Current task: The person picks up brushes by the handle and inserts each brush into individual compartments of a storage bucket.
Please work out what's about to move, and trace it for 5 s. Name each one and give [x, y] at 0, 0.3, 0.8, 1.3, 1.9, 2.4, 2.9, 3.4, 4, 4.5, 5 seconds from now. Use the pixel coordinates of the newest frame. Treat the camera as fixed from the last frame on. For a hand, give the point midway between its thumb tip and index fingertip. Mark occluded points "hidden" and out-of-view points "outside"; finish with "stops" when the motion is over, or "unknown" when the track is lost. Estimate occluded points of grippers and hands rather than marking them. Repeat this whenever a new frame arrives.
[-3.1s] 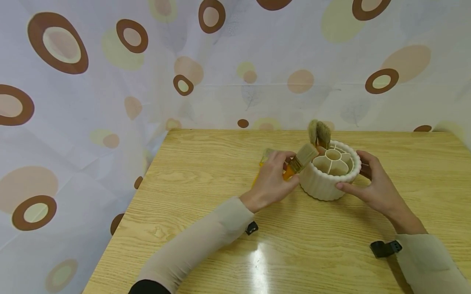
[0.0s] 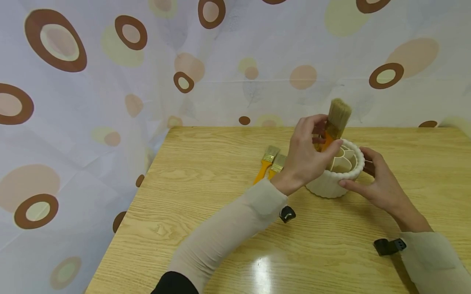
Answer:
paintbrush with orange handle: [330, 138] [329, 141] [327, 148] [325, 153] [325, 155] [324, 156] [326, 159] stops
left hand: [336, 130] [334, 133] [333, 139] [331, 145] [331, 149] [328, 151] [329, 156] [329, 158] [325, 162] [318, 166] [310, 167]

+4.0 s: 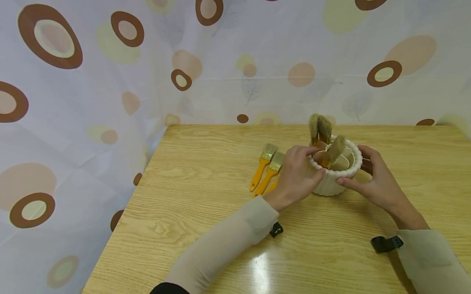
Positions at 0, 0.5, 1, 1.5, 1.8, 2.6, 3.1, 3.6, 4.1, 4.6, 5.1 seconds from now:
left hand: [323, 160] [316, 164] [308, 166] [300, 166] [297, 166] [283, 164] [275, 161] [269, 160] stops

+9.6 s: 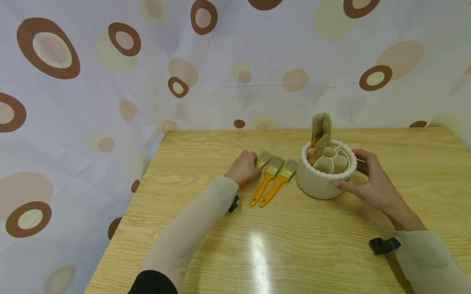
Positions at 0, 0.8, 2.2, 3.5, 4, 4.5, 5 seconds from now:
paintbrush with orange handle: [255, 168] [255, 168] [249, 169] [253, 170] [255, 170] [261, 170] [266, 171]
left hand: [263, 166] [261, 166] [257, 164] [260, 166] [264, 167] [269, 167] [275, 168]

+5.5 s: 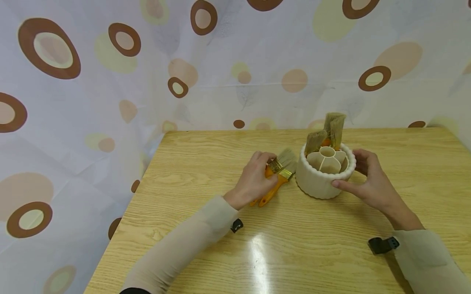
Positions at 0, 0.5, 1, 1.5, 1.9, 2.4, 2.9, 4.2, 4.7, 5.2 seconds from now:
paintbrush with orange handle: [271, 170] [277, 167] [283, 165] [291, 157] [299, 152] [310, 150] [313, 142] [312, 144] [313, 150] [313, 153]
left hand: [279, 166] [286, 163] [291, 160] [300, 152] [308, 146] [320, 143] [323, 133] [318, 134] [318, 141] [318, 147]

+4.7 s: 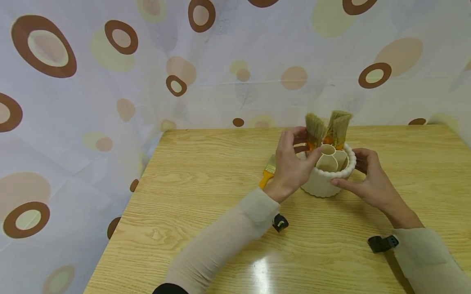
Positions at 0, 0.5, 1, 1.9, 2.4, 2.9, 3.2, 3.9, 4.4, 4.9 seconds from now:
left hand: [318, 139] [318, 145] [318, 148] [315, 152] [311, 155] [306, 157] [304, 159] [296, 161] [289, 161] [283, 161]

